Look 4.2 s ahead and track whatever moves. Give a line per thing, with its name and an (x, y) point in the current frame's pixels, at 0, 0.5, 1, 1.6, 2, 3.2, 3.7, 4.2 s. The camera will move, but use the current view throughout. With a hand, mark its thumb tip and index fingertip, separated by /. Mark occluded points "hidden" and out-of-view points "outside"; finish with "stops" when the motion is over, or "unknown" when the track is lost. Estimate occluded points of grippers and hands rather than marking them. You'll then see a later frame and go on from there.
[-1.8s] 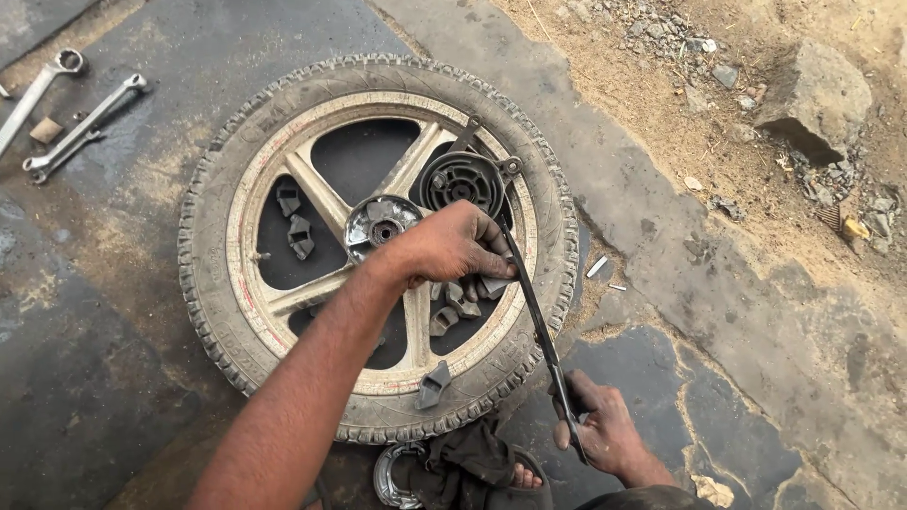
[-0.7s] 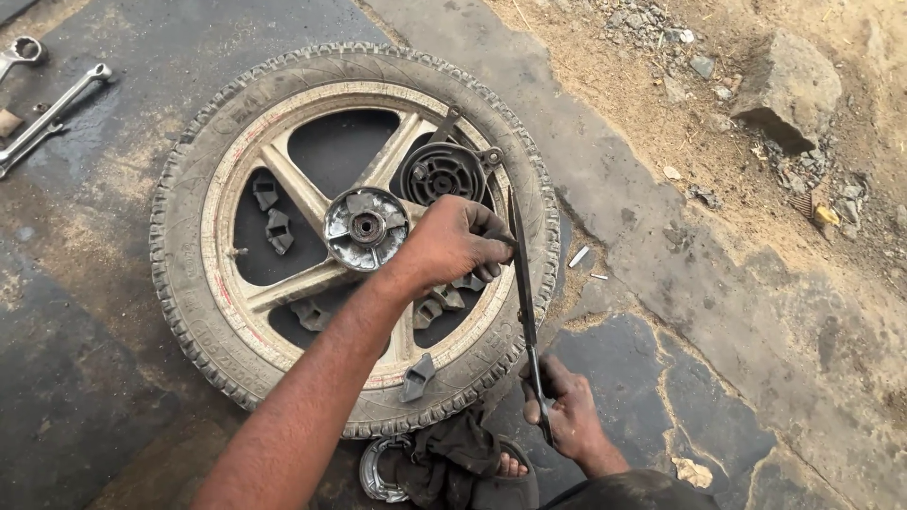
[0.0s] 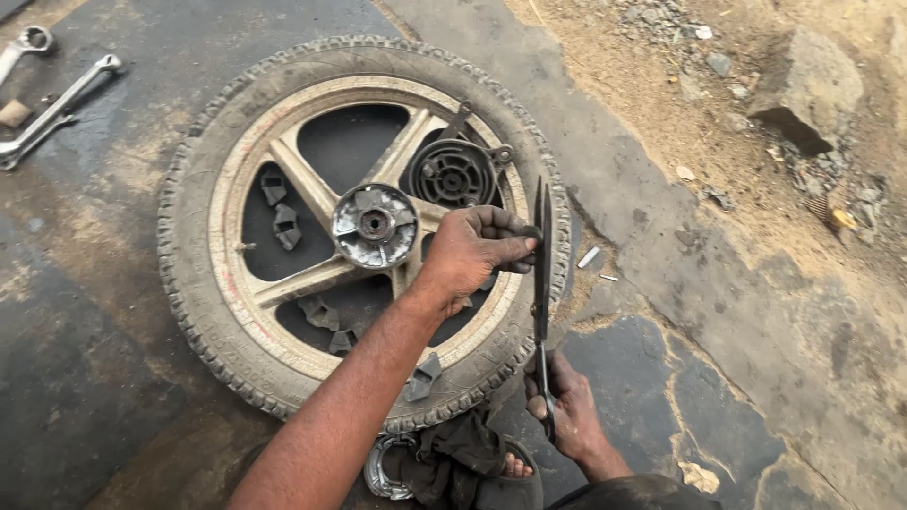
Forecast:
large metal scissors: (541, 312) (582, 333) (575, 344) (598, 347) (611, 356) (548, 379) (551, 336) (551, 332)
small dark rubber piece: (530, 238) (373, 234) (379, 247) (385, 242) hidden hidden hidden hidden
flat grey rubber strip: hidden (439, 275) (439, 275) (439, 275) (439, 275) (530, 247) (547, 257) (543, 253)
left hand: (527, 243)/(524, 231) (385, 248)/(376, 238) (403, 253)/(373, 242) (406, 259)/(389, 262) (403, 259)/(384, 264) (518, 248)/(515, 226) (541, 260)/(530, 254) (540, 254)/(532, 249)
right hand: (538, 401)/(534, 378) (572, 406)/(573, 397) (567, 416)/(571, 404) (586, 420)/(590, 408) (596, 423)/(599, 413) (569, 466)/(553, 447) (571, 436)/(536, 397) (571, 426)/(538, 392)

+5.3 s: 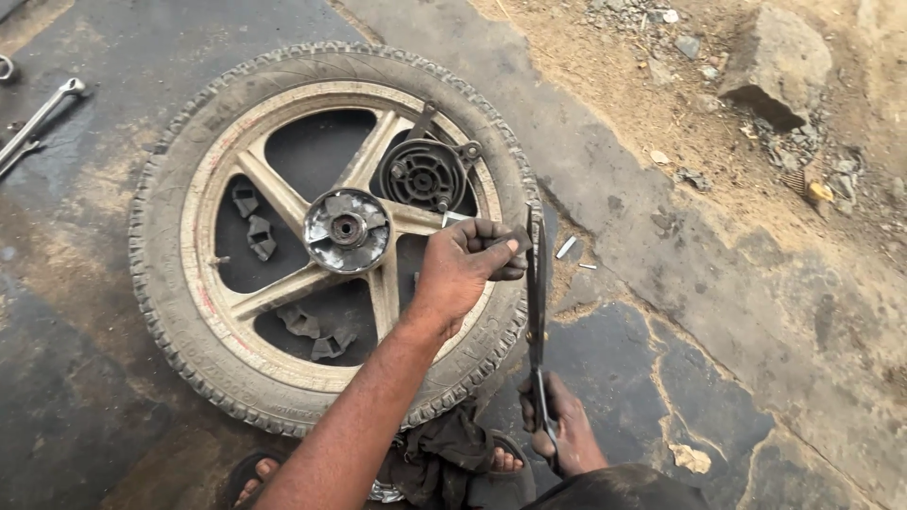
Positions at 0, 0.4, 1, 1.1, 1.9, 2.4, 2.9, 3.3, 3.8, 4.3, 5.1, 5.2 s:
large metal scissors: (536, 337) (534, 321) (537, 341) (536, 342) (547, 325) (544, 327) (548, 330) (542, 338) (614, 350) (627, 372) (596, 356) (596, 356)
flat grey rubber strip: (516, 241) (525, 248) (505, 262) (503, 264) (511, 238) (530, 246) (526, 246) (508, 258) (326, 223) (331, 232) hidden hidden
left hand: (510, 242)/(510, 235) (516, 252)/(518, 241) (501, 263)/(501, 258) (499, 265)/(500, 260) (517, 240)/(513, 215) (532, 248)/(525, 230) (529, 249)/(518, 219) (497, 265)/(497, 219) (328, 236)/(326, 218) (329, 234)/(331, 232) (335, 270)/(323, 260) (366, 310)/(360, 314)
right hand: (529, 411)/(524, 394) (534, 421)/(517, 378) (526, 426)/(539, 398) (529, 430)/(537, 400) (544, 388)/(532, 384) (537, 417)/(529, 383) (539, 415)/(541, 391) (540, 429)/(549, 405) (602, 418)/(604, 409) (610, 430)/(631, 427) (419, 394)/(399, 366) (419, 382)/(404, 352)

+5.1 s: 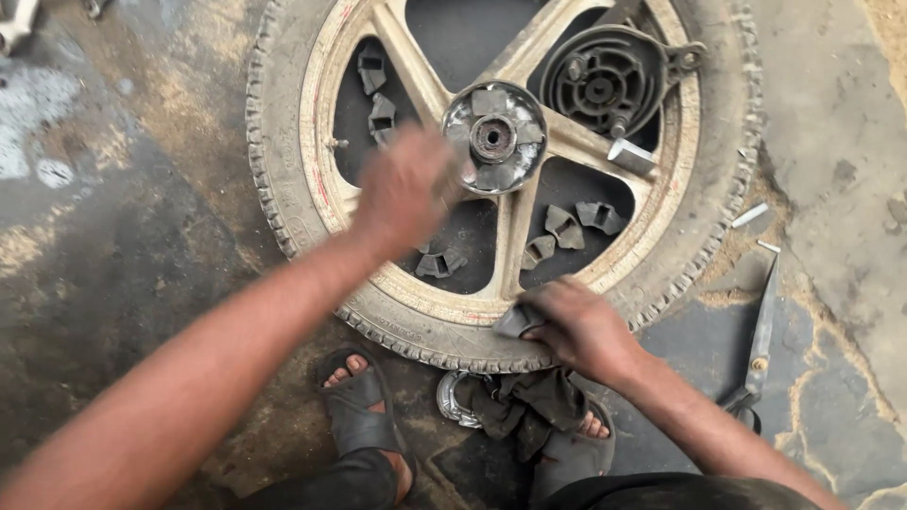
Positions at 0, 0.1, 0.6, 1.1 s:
grey rubber damper block: (519, 319) (529, 305) (570, 344) (582, 328)
left hand: (475, 185)/(460, 168) (502, 243)/(487, 242) (547, 338)/(543, 315) (557, 252)/(564, 210)
right hand: (532, 344)/(516, 308) (536, 332)/(527, 295) (562, 368)/(563, 326) (604, 331)/(620, 297)

